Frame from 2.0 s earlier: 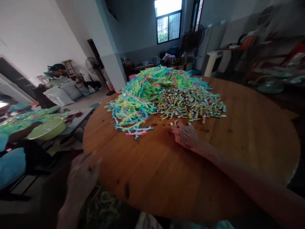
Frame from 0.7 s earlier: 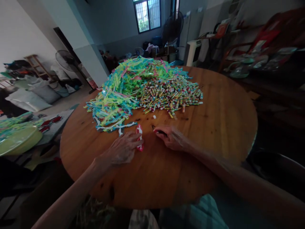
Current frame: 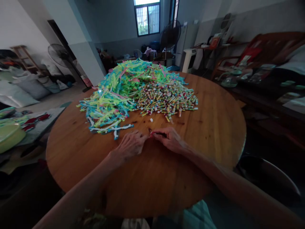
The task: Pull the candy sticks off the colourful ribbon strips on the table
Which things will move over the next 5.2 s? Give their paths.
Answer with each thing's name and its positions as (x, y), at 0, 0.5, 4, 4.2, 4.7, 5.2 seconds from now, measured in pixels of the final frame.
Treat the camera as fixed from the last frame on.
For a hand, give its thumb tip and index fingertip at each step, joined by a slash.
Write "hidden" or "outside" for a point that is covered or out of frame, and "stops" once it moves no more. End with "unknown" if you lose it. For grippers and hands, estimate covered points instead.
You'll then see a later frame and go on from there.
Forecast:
blue and white ribbon strip: (122, 128) (122, 128) (130, 131) (135, 125) (136, 124) (147, 130)
left hand: (141, 141)/(145, 140) (144, 139)/(143, 143) (135, 121)/(132, 123) (131, 124)/(130, 124) (135, 127)/(136, 128) (146, 134)/(147, 133)

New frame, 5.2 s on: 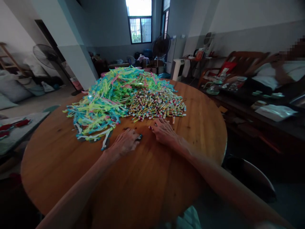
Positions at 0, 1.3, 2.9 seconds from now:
blue and white ribbon strip: (139, 137) (140, 138) outside
candy stick: (151, 128) (144, 137) outside
left hand: (137, 141)/(138, 140) (135, 141)/(137, 144) outside
right hand: (156, 130)/(153, 129) (146, 140)/(142, 143) (157, 128)/(159, 130)

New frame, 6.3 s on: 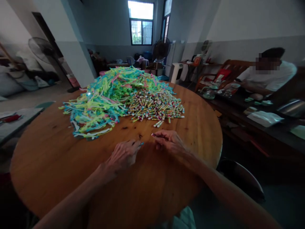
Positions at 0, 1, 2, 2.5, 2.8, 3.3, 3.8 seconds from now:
blue and white ribbon strip: (141, 144) (142, 147) (42, 165) hidden hidden hidden hidden
candy stick: (154, 135) (147, 145) (62, 151) hidden hidden hidden hidden
yellow ribbon strip: (101, 132) (101, 132) (101, 132) (101, 132) (105, 129) (119, 143) (124, 145)
candy stick: hidden hidden (157, 126) (154, 131) (153, 134) (152, 136) (150, 135)
left hand: (133, 149)/(137, 150) (139, 150)/(139, 151) (36, 173)/(41, 171) (93, 140)/(97, 139) (102, 134)/(100, 137) (113, 136)/(116, 135) (121, 146)/(121, 145)
right hand: (155, 137)/(153, 139) (150, 148)/(143, 145) (159, 131)/(156, 128) unknown

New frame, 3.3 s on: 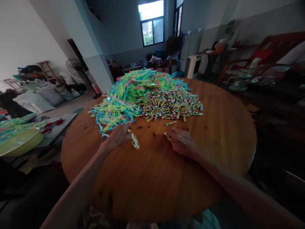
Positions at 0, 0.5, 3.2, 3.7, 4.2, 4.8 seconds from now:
blue and white ribbon strip: (103, 133) (103, 133) (103, 133) (108, 143) (125, 140) (147, 135)
candy stick: hidden hidden (168, 126) (162, 130) (154, 134) (154, 135)
left hand: (130, 134)/(132, 133) (137, 143)/(137, 143) unknown
right hand: (169, 137)/(168, 137) (164, 136)/(162, 137) (173, 132)/(170, 129) unknown

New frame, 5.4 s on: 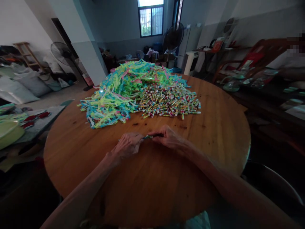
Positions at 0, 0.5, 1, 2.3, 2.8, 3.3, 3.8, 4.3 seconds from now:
blue and white ribbon strip: (144, 137) (123, 148) hidden hidden hidden hidden hidden hidden
candy stick: (150, 136) (133, 145) hidden hidden hidden hidden hidden hidden
blue ribbon strip: hidden hidden hidden (143, 134) (145, 138) (145, 142) (147, 141) (149, 140)
candy stick: hidden hidden hidden hidden hidden (161, 144) (154, 137) (155, 141)
left hand: (138, 140)/(141, 143) (114, 154)/(121, 155) (87, 146)/(90, 138) (141, 137)/(140, 138) (143, 140)/(143, 141) (141, 143)/(144, 143) (142, 144)/(146, 144) (143, 145)/(148, 144)
right hand: (153, 140)/(146, 137) (146, 138)/(148, 147) (167, 119)/(167, 116) (166, 123)/(168, 124) (167, 126)/(166, 126) (166, 144)/(163, 143) (156, 142)/(154, 141) (156, 143)/(153, 145)

